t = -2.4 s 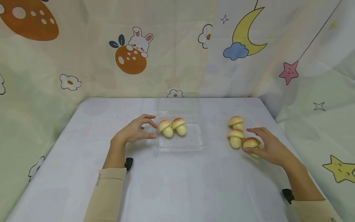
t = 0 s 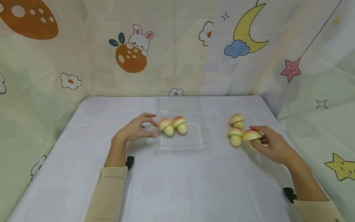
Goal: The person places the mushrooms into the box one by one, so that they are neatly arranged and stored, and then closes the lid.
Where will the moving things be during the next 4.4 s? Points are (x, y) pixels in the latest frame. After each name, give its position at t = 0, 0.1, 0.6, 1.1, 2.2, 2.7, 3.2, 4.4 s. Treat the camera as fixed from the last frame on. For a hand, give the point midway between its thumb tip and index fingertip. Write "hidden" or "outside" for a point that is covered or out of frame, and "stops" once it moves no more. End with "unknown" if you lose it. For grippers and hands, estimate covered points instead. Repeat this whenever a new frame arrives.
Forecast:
yellow toy mushroom with red-tipped cap: (252, 138) (252, 138) (252, 134) (246, 130) (218, 121) (205, 119) (196, 120) (192, 122)
right hand: (253, 136) (253, 136) (253, 132) (247, 128) (220, 120) (205, 117) (197, 118) (192, 120)

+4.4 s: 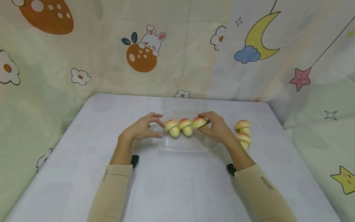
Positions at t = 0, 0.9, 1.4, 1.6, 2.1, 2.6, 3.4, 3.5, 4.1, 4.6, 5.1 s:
right hand: (200, 123) (199, 125) (199, 125) (201, 124) (206, 125) (213, 129) (227, 135) (229, 135) (236, 137) (243, 138) (243, 139)

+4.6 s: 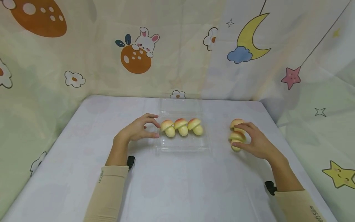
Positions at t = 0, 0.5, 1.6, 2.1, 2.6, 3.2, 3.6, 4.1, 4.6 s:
yellow toy mushroom with red-tipped cap: (237, 141) (237, 141) (235, 141) (234, 141) (230, 138) (227, 135) (223, 132) (214, 129) (206, 130)
right hand: (236, 136) (237, 138) (236, 140) (234, 141) (230, 138) (228, 135) (224, 132) (215, 130) (206, 131)

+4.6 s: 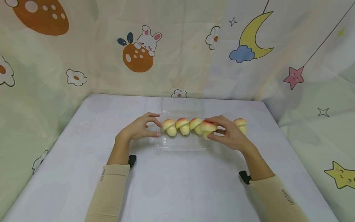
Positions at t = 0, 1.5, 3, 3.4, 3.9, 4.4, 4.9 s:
yellow toy mushroom with red-tipped cap: (208, 129) (185, 136) (179, 139) stops
right hand: (208, 130) (184, 136) (178, 137) (184, 135) (196, 129) (210, 125) (221, 122)

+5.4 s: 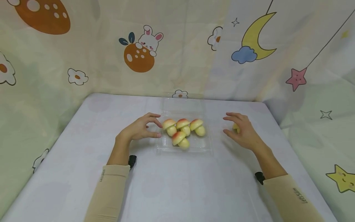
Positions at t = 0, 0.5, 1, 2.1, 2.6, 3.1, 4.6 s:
yellow toy mushroom with red-tipped cap: (238, 128) (238, 128) (238, 128) (238, 129) (236, 126) (229, 127) (212, 129)
right hand: (226, 126) (233, 125) (238, 125) (240, 127) (238, 126) (231, 127) (214, 130)

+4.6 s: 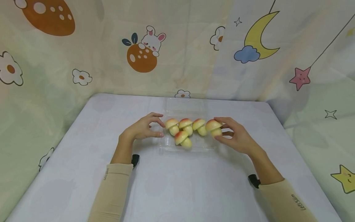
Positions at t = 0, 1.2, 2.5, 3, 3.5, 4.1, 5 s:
yellow toy mushroom with red-tipped cap: (214, 128) (201, 134) (197, 138) stops
clear plastic box lid: (185, 107) (185, 107) (185, 107) (185, 107) (185, 107) (187, 106) (186, 91)
left hand: (164, 132) (164, 132) (164, 132) (165, 132) (164, 112) (168, 99) (159, 75)
right hand: (217, 130) (203, 135) (198, 139) (199, 139) (204, 122) (211, 106) (218, 87)

